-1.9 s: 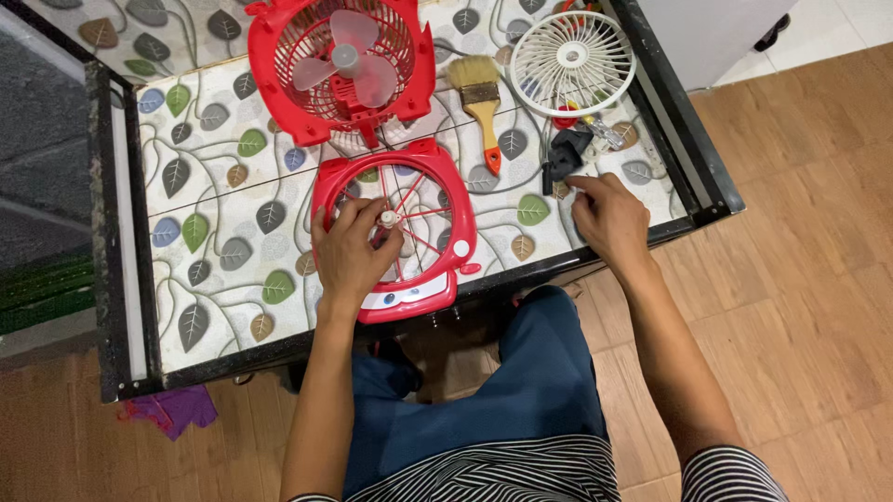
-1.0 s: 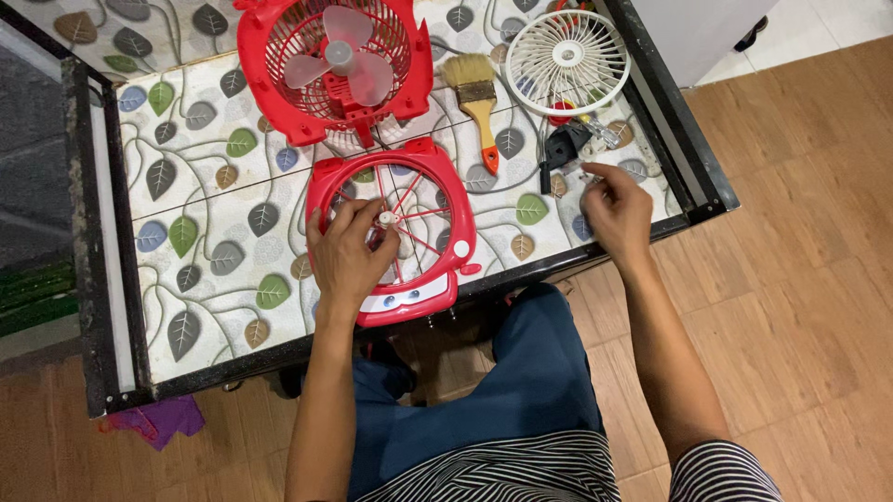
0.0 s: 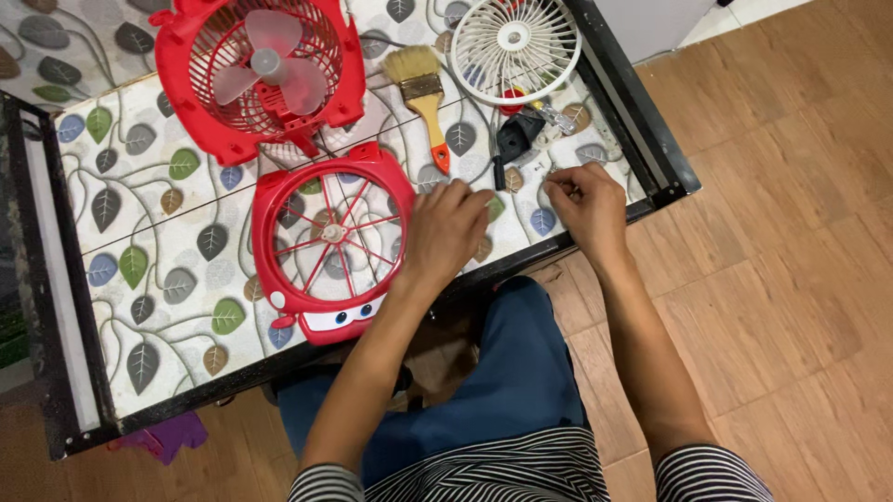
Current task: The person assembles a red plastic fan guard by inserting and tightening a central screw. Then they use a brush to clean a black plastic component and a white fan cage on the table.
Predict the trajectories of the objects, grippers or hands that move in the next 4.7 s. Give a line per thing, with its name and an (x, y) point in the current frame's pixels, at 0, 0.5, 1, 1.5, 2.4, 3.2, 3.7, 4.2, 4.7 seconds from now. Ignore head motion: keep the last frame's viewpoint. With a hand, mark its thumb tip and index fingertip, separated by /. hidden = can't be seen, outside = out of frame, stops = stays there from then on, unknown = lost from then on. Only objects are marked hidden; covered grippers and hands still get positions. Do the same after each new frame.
left hand: (486, 213)/(489, 194) (516, 195)/(517, 193) (383, 229)/(378, 218) (302, 244)/(303, 232) (309, 249)/(312, 229) stops
right hand: (548, 185)/(552, 175) (545, 186)/(551, 181) (558, 190)/(558, 183) (398, 221)/(393, 211) (350, 230)/(349, 221) stops

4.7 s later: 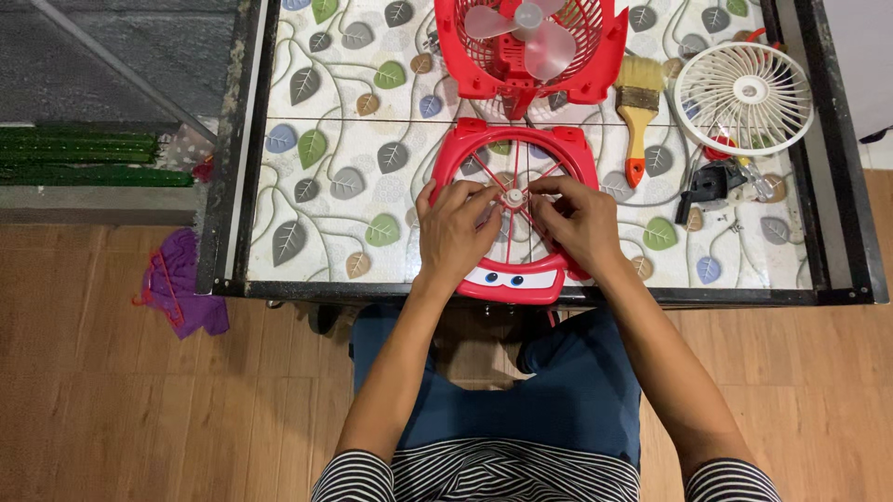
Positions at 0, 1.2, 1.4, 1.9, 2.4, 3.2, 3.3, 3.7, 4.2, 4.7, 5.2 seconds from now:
small black-handled screwdriver: (685, 201) (685, 201) (692, 201) (690, 202) (692, 190) (558, 162) (556, 162) (552, 164) (547, 167) (538, 165) (537, 165)
left hand: (498, 209)/(498, 190) (502, 213)/(503, 193) (502, 217)/(503, 197) (497, 213)/(498, 196) (514, 212)/(510, 186) (521, 208)/(517, 188) (521, 208)/(518, 188) (523, 208)/(518, 190) (514, 206)/(522, 182) (524, 182)/(529, 162) (517, 182)/(520, 171)
right hand: (535, 200)/(536, 188) (689, 225)/(713, 213) (676, 221)/(700, 200) (690, 225)/(689, 213) (695, 209)/(712, 194) (563, 171)/(560, 155) (562, 171)/(559, 156) (557, 175)/(554, 154) (548, 182)/(549, 161) (538, 184)/(538, 158) (536, 182)/(537, 154)

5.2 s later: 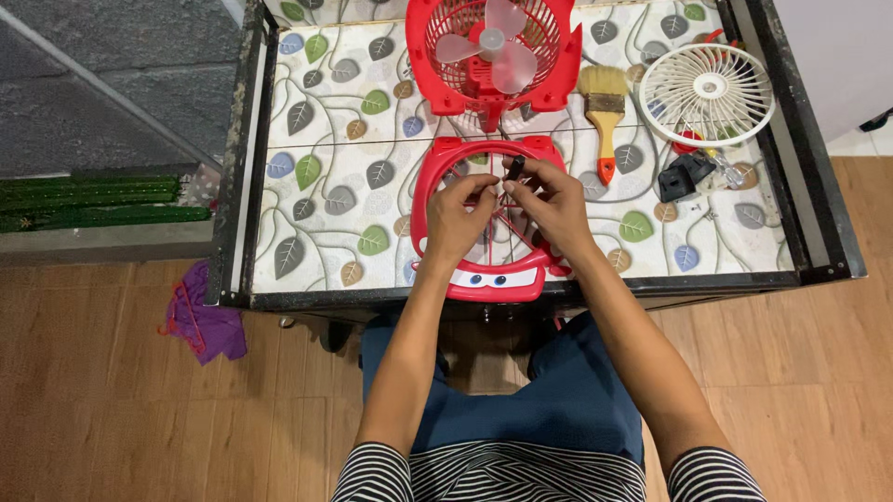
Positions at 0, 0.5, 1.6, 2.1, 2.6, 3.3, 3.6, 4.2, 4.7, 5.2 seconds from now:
left hand: (492, 190)/(494, 179) (491, 186)/(493, 176) (484, 181)/(481, 154) stops
right hand: (508, 187)/(507, 163) (513, 178)/(504, 143) (506, 179)/(495, 151) (512, 185)/(496, 160) (512, 182)/(501, 163) (505, 178)/(506, 157) (509, 182)/(497, 155) (502, 180)/(500, 165) (504, 170)/(501, 154) (505, 172)/(505, 145)

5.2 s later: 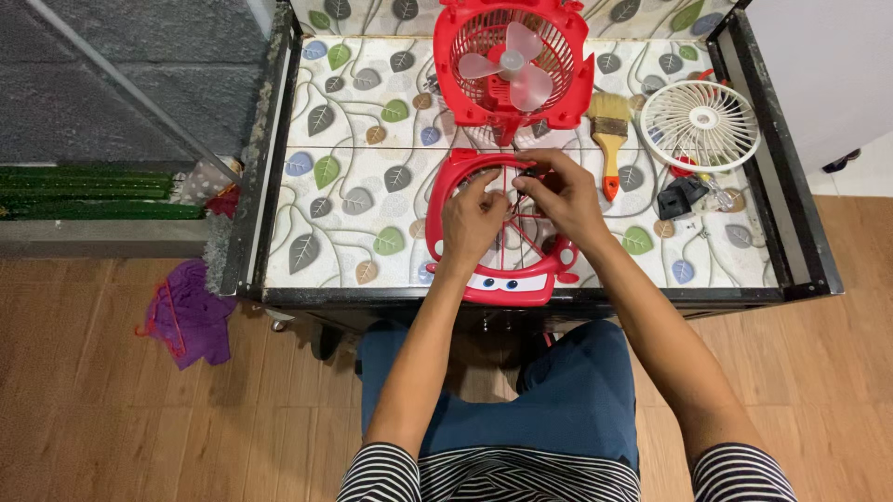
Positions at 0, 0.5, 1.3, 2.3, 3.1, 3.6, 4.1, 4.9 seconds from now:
small black-handled screwdriver: (526, 183) (528, 184) (522, 194) (525, 184) (522, 188) (523, 196) (514, 199) (525, 188)
left hand: (500, 194)/(497, 171) (498, 194)/(496, 172) (501, 194)/(497, 174) (520, 207)/(513, 200) (518, 209)/(513, 204) (517, 215)/(514, 206) (504, 216)/(507, 208) (513, 216)/(512, 205)
right hand: (520, 183)/(521, 159) (521, 186)/(520, 170) (513, 192)/(515, 170) (525, 191)/(519, 158) (524, 189)/(513, 165) (517, 187)/(539, 184) (517, 201)/(512, 189) (512, 192)/(531, 180)

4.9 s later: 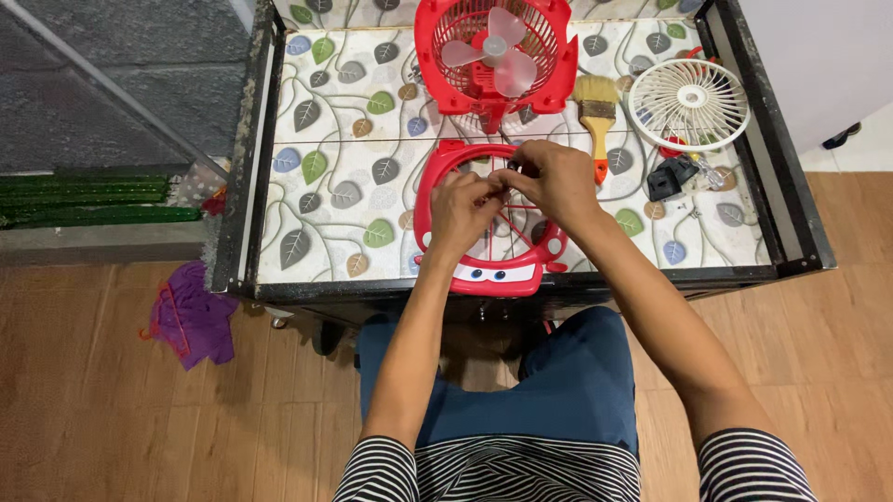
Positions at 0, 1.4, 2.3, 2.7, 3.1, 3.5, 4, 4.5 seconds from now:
small black-handled screwdriver: (511, 170) (517, 176) (544, 176) (514, 183) (504, 178) (503, 176) (501, 177) (497, 170)
left hand: (501, 200)/(500, 189) (496, 192)/(497, 178) (479, 223)/(479, 200) stops
right hand: (498, 175)/(517, 162) (524, 165)/(520, 152) (556, 167)/(553, 156) (523, 165)/(521, 154) (509, 160)/(507, 151) (506, 162)/(504, 151) (502, 165)/(499, 153) (483, 173)/(503, 161)

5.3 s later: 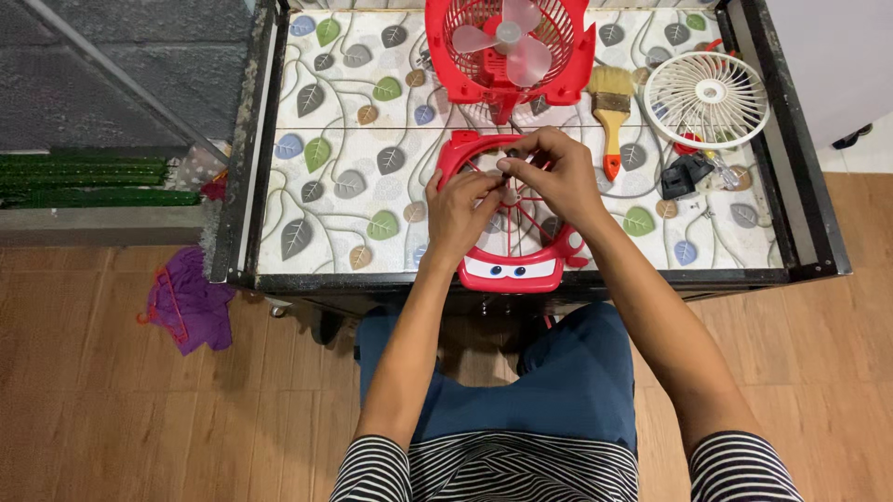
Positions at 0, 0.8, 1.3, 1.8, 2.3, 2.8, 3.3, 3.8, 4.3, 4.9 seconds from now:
right hand: (504, 165)/(514, 156) (508, 170)/(506, 153) (505, 170)/(509, 162) (504, 174)/(508, 164) (508, 173)/(494, 154) (495, 170)/(520, 162) (504, 171)/(507, 157) (505, 172)/(498, 149) (502, 176)/(506, 165) (508, 169)/(494, 159)

